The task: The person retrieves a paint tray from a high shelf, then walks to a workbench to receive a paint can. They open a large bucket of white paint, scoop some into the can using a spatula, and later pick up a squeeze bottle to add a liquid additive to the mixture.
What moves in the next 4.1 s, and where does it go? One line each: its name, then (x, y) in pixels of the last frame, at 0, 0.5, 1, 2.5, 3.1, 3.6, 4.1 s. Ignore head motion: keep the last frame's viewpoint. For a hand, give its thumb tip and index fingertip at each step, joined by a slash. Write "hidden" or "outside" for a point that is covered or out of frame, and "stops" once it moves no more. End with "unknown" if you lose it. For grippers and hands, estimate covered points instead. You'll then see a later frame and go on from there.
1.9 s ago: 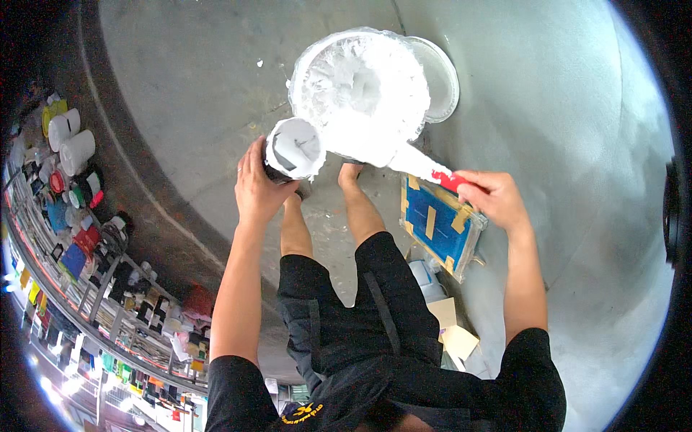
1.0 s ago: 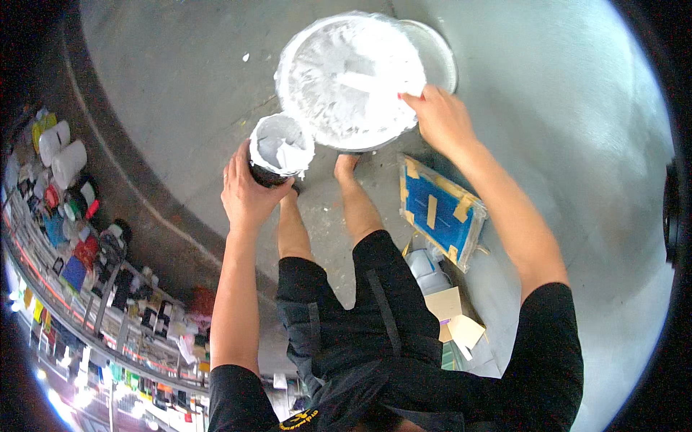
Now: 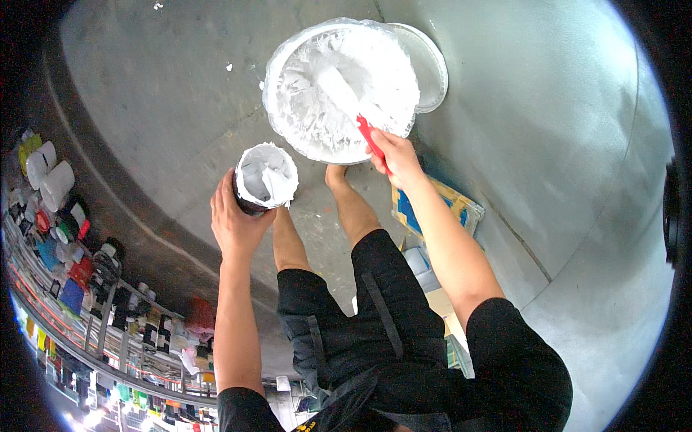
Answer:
black paint can: (264, 180) (283, 165) (294, 190) (247, 180) (226, 192) (274, 196) (221, 178)
red-handled spatula: (355, 113) (377, 194) (374, 232) (323, 215) (234, 151) (321, 185) (312, 243)
left hand: (270, 206)/(231, 169) (277, 195)/(249, 141) (281, 216)/(272, 160) (246, 198)/(229, 151) (256, 211)/(218, 178) (265, 209)/(247, 166) (247, 207)/(207, 177)
right hand: (374, 132)/(364, 137) (426, 222)/(416, 196) (432, 260)/(410, 239) (358, 256)/(350, 238) (441, 111)/(434, 116) (349, 214)/(361, 207) (371, 287)/(348, 253)

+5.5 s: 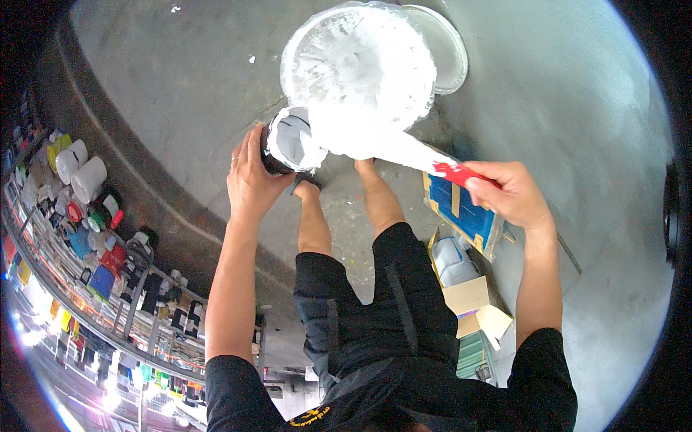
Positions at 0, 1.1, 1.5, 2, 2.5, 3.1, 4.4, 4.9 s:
black paint can: (291, 143) (290, 177) (246, 218) (237, 233) (234, 239) (249, 250) (244, 268) (220, 329)
red-handled spatula: (430, 162) (352, 210) (244, 188) (207, 207) (214, 219) (234, 228) (180, 335) (197, 384)
white bucket lid: (442, 50) (442, 50) (442, 50) (438, 77) (387, 104) (378, 80) hidden hidden
left hand: (290, 172)/(261, 125) (281, 190)/(266, 152) (278, 229)/(232, 207) (264, 238)/(231, 226) (257, 244)/(226, 235) (268, 237)/(240, 242) (230, 241)/(255, 287) (217, 330)/(221, 335)
right hand: (469, 179)/(456, 167) (388, 212)/(372, 230) (462, 77)/(471, 74) (447, 83)/(451, 79) (353, 124)/(366, 112) (356, 102)/(363, 88) (188, 354)/(196, 347) (199, 400)/(200, 384)

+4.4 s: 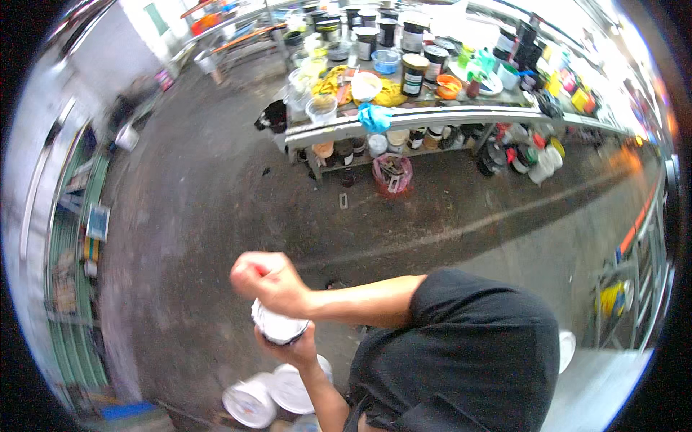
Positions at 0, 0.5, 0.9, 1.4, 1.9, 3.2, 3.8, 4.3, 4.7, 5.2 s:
black paint can: (281, 323) (192, 216) (153, 148) (138, 137) (130, 121) (141, 70) (152, 54) (162, 40) (172, 31) (181, 25)
red-handled spatula: (263, 274) (148, 163) (156, 129) (117, 102) (126, 107) (137, 57) (149, 43) (159, 30) (169, 21) (178, 17)
left hand: (311, 320)/(257, 325) (194, 213)/(182, 208) (158, 156)/(143, 142) (142, 141)/(133, 135) (133, 127)/(122, 122) (143, 71)/(141, 70) (153, 56)/(151, 54) (161, 41)/(162, 38) (171, 32)/(172, 30) (181, 26)/(179, 24)
right hand: (233, 271)/(239, 286) (126, 146)/(146, 167) (164, 104)/(159, 119) (121, 87)/(124, 102) (135, 89)/(130, 98) (138, 55)/(137, 59) (151, 40)/(150, 44) (159, 28)/(158, 32) (169, 19)/(169, 22) (183, 11)/(181, 15)

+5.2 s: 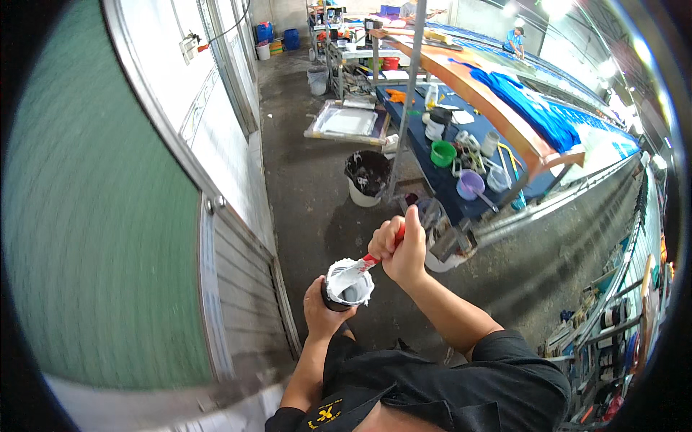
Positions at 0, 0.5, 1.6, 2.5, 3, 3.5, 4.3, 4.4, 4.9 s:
black paint can: (346, 287) (297, 159) (291, 73) (255, 62) (264, 47) (279, 38) (297, 34) (300, 33) (308, 33)
red-handled spatula: (365, 262) (306, 121) (292, 50) (256, 59) (265, 43) (281, 34) (302, 32) (306, 31) (314, 31)
translucent blue squeeze bottle: hidden hidden hidden (350, 37) (350, 37) (350, 37) (344, 31) (338, 26) (321, 21)
left hand: (355, 304)/(322, 278) (309, 175)/(290, 152) (288, 77)/(290, 69) (262, 63)/(254, 63) (267, 49)/(262, 47) (282, 40)/(278, 39) (296, 35)/(296, 34) (299, 35)/(300, 33) (306, 34)/(308, 33)
right hand: (415, 209)/(394, 245) (316, 104)/(311, 127) (309, 42)/(298, 50) (275, 40)/(274, 44) (303, 52)/(303, 55) (324, 33)/(327, 34) (337, 26)/(340, 27) (330, 21)/(334, 22) (314, 16)/(319, 18)

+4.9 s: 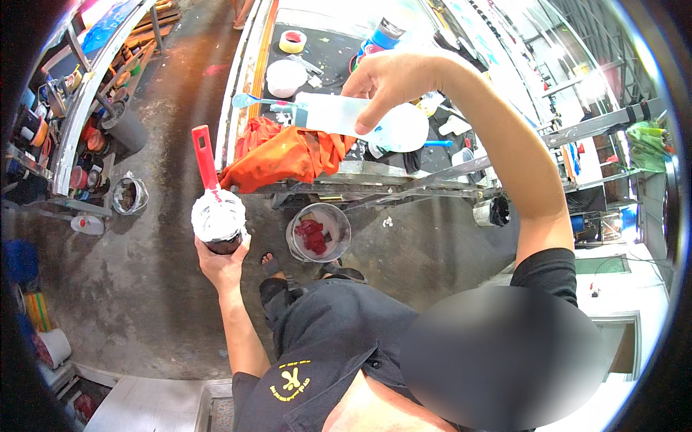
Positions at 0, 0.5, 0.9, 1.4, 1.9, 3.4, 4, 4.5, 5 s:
black paint can: (220, 222) (219, 234) (219, 236) (230, 221) (249, 209) (362, 64) (363, 87) (375, 90) (375, 90)
red-handled spatula: (211, 178) (206, 194) (204, 195) (220, 179) (242, 163) (372, 29) (375, 64) (385, 61) (385, 61)
translucent blue squeeze bottle: (337, 114) (369, 110) (380, 88) (380, 94) (376, 93) (457, 304) (472, 313) (428, 204) (358, 179)
left hand: (246, 237)/(203, 222) (245, 246)/(204, 234) (245, 247)/(203, 236) (255, 238)/(209, 222) (269, 229)/(223, 209) (374, 90)/(354, 62) (371, 109)/(352, 86) (400, 231)/(389, 203) (361, 227)/(345, 199)
right hand: (363, 134)/(352, 115) (396, 124)/(387, 104) (408, 108)/(387, 88) (412, 109)/(398, 89) (412, 104)/(401, 86) (450, 313)/(455, 305) (462, 327)/(470, 317) (435, 213)/(430, 197) (368, 221)/(361, 190)

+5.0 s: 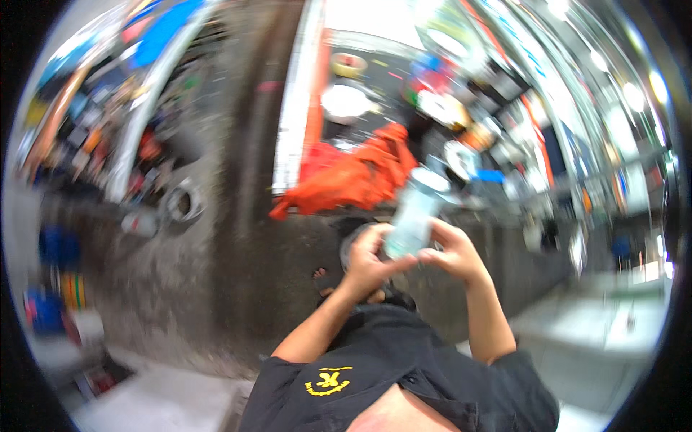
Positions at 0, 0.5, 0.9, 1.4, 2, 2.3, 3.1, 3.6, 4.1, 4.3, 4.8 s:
translucent blue squeeze bottle: (415, 213) (462, 237) (483, 259) (490, 310) (504, 335) (497, 330) (475, 327) (459, 301) (496, 276) (531, 254) (589, 201)
left hand: (415, 260)/(402, 232) (447, 273)/(439, 249) (467, 296)/(464, 279) (479, 343)/(474, 321) (504, 352)/(494, 329) (493, 341)/(493, 327) (475, 340)/(472, 323) (382, 325)/(389, 304) (243, 302)/(249, 304) (243, 296)/(249, 298) (232, 323)/(236, 332)
right hand: (423, 256)/(418, 224) (453, 274)/(461, 247) (481, 298)/(480, 274) (481, 347)/(482, 325) (489, 361)/(493, 345) (484, 358)/(494, 340) (475, 355)/(478, 338) (478, 331)/(467, 313) (522, 313)/(506, 297) (559, 281)/(545, 283) (617, 211)/(613, 241)

